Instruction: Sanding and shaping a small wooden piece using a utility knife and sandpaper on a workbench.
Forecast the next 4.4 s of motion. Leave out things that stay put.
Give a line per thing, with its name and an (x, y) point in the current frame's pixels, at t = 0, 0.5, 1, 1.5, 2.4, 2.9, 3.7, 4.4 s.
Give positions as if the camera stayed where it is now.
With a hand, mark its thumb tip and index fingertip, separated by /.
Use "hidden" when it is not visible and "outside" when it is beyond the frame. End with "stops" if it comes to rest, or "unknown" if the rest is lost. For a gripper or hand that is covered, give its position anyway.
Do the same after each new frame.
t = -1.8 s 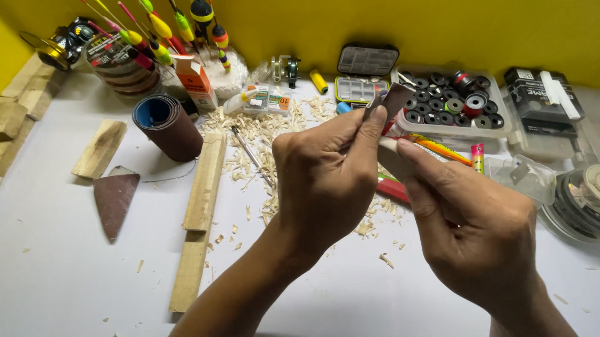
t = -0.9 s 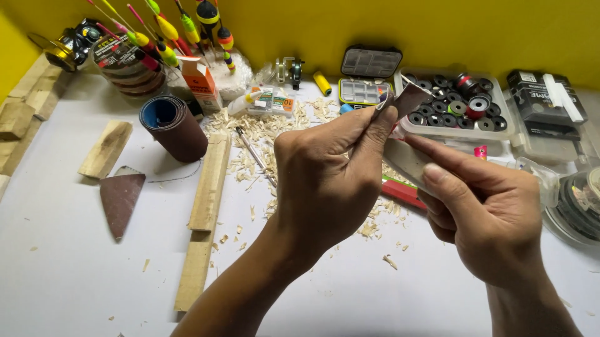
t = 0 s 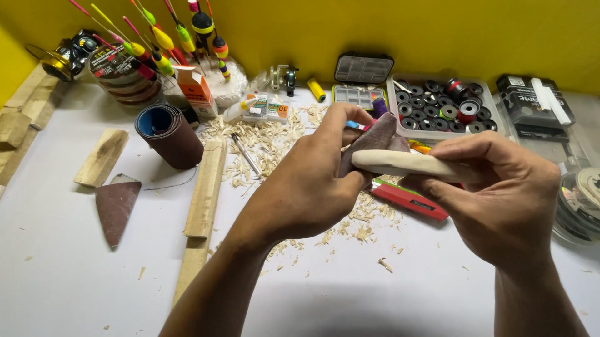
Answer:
carved pale wooden lure body: (418, 165) (433, 144) (416, 121) (421, 160) (450, 151) (447, 157) (440, 161) (455, 152)
folded dark brown sandpaper piece: (379, 139) (383, 164) (373, 147) (357, 150) (384, 153) (378, 146) (379, 145) (382, 150)
left hand: (356, 177)/(377, 134) (389, 146)/(388, 130) (369, 127)/(367, 117) (386, 168)/(392, 132) (386, 137)/(397, 139) (381, 148)/(404, 131) (373, 150)/(400, 129) (368, 142)/(393, 124)
right hand: (413, 180)/(440, 157) (434, 180)/(454, 122) (456, 170)/(487, 100) (409, 176)/(422, 148) (415, 152)/(412, 138) (402, 160)/(400, 148) (394, 161)/(390, 154) (411, 141)/(407, 140)

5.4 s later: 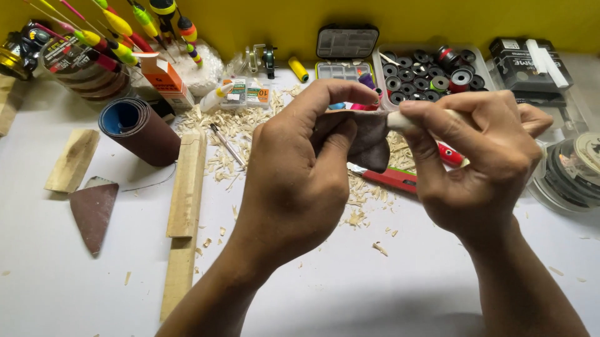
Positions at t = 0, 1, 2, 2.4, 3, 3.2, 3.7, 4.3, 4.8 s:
carved pale wooden lure body: (450, 119) (445, 136) (450, 132) (431, 149) (450, 127) (448, 138) (444, 139) (442, 132) (433, 142)
folded dark brown sandpaper piece: (364, 135) (361, 134) (365, 132) (368, 129) (377, 134) (378, 133) (377, 131) (374, 134) (371, 127)
left hand: (349, 126)/(377, 107) (347, 119)/(374, 91) (350, 119)/(378, 91) (360, 131)/(388, 105) (372, 128)/(392, 111) (370, 137)/(397, 113) (368, 140)/(396, 112) (371, 128)/(386, 99) (359, 131)/(383, 92)
right hand: (401, 118)/(403, 109) (396, 133)/(396, 122) (402, 126)/(400, 125) (394, 149)/(379, 145) (397, 130)/(403, 111) (401, 139)/(400, 116) (397, 138)/(401, 111) (402, 135)/(403, 107) (395, 147)/(396, 131)

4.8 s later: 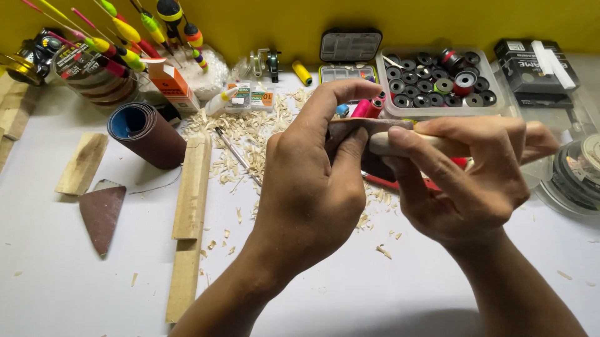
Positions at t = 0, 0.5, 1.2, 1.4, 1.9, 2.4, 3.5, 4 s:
carved pale wooden lure body: (433, 144) (422, 146) (428, 130) (417, 135) (404, 141) (401, 148) (408, 144) (420, 135)
left hand: (359, 134)/(382, 95) (351, 129)/(368, 88) (352, 115)/(364, 84) (354, 117)/(367, 82) (351, 122)/(369, 88) (354, 126)/(375, 86) (355, 131)/(379, 99) (351, 129)/(377, 94)
right hand: (395, 149)/(396, 133) (398, 160)/(388, 146) (422, 141)/(449, 136) (411, 147)/(442, 136) (402, 147)/(423, 149) (399, 154)/(417, 150) (403, 149)/(424, 146) (412, 140)/(435, 139)

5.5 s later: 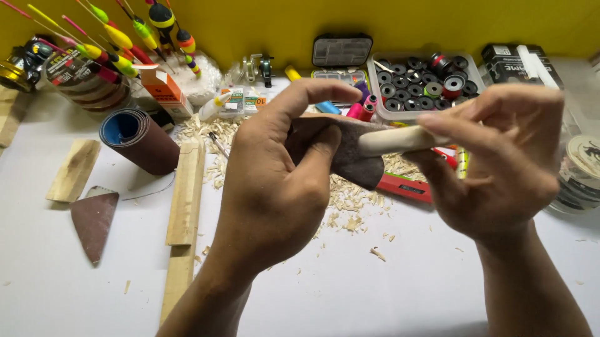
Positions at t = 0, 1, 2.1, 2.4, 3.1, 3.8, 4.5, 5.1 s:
carved pale wooden lure body: (412, 139) (421, 144) (416, 129) (418, 135) (401, 145) (414, 129) (390, 143) (389, 140)
folded dark brown sandpaper piece: (347, 145) (346, 135) (360, 126) (364, 131) (359, 127) (355, 140) (350, 130) (354, 127)
left hand: (336, 130)/(362, 102) (366, 147)/(379, 100) (351, 124)/(363, 86) (355, 125)/(366, 89) (349, 122)/(363, 86) (344, 120)/(360, 99) (335, 128)/(357, 118) (340, 120)/(357, 118)
right hand: (406, 150)/(431, 120) (426, 168)/(416, 160) (432, 127)/(429, 105) (433, 136)/(430, 112) (409, 150)/(416, 129) (402, 137)/(427, 110) (370, 155)/(387, 130) (372, 151)/(387, 121)

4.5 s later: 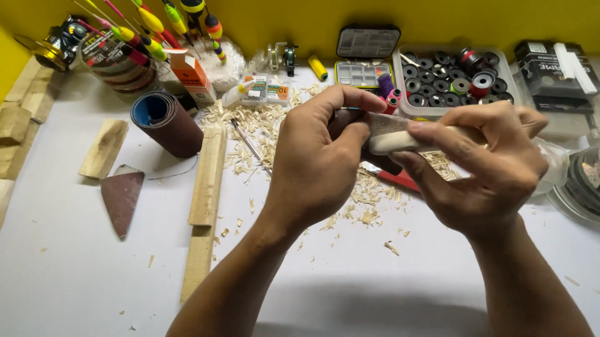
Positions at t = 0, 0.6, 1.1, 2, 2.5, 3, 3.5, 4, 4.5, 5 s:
carved pale wooden lure body: (416, 140) (415, 137) (410, 143) (419, 134) (410, 143) (419, 137) (437, 128) (439, 131) (419, 144) (419, 144)
folded dark brown sandpaper piece: (378, 125) (382, 123) (384, 127) (381, 122) (382, 130) (381, 125) (381, 137) (381, 136) (385, 135) (387, 134)
left hand: (363, 123)/(386, 114) (368, 115)/(386, 114) (369, 119)/(386, 117) (367, 115)/(385, 113) (370, 122)/(387, 121) (369, 114)/(387, 115) (373, 116)/(389, 114) (369, 121)/(387, 119) (373, 130)/(393, 126) (374, 131)/(394, 126)
right hand: (395, 151)/(414, 127) (398, 147)/(415, 118) (391, 154)/(409, 125) (402, 141)/(420, 114) (390, 154)/(407, 127) (398, 142)/(414, 120) (412, 135)/(481, 92) (418, 143)/(498, 83) (393, 160)/(456, 98) (388, 162)/(449, 103)

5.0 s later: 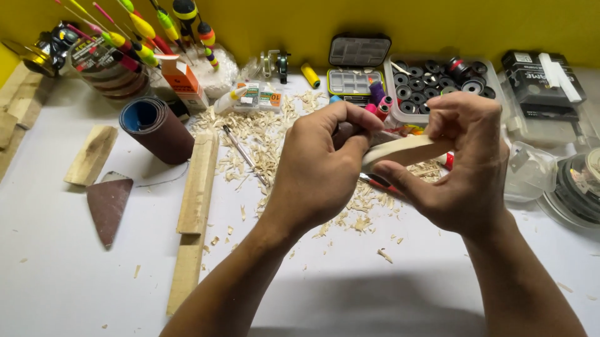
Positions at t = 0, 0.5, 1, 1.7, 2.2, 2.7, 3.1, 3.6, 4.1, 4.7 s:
carved pale wooden lure body: (409, 150) (409, 146) (425, 139) (409, 148) (414, 148) (412, 142) (415, 142) (422, 138) (413, 136) (404, 147)
folded dark brown sandpaper piece: (377, 139) (370, 136) (363, 139) (367, 138) (372, 140) (371, 129) (372, 126) (361, 127) (357, 121) (380, 128)
left hand: (363, 136)/(383, 132) (357, 131)/(376, 126) (348, 123)/(365, 122) (350, 132)/(372, 126) (359, 137)/(383, 133) (352, 128)/(374, 125) (358, 121)/(376, 126) (350, 123)/(367, 109) (349, 109)/(362, 103) (369, 118)/(389, 113)
right hand: (378, 167)/(437, 109) (385, 160)/(445, 102) (397, 149)/(462, 93) (382, 163)/(434, 109) (385, 166)/(442, 108) (398, 140)/(430, 134) (402, 136)/(431, 141) (404, 142)/(427, 153) (395, 147)/(421, 162) (388, 167)/(414, 164)

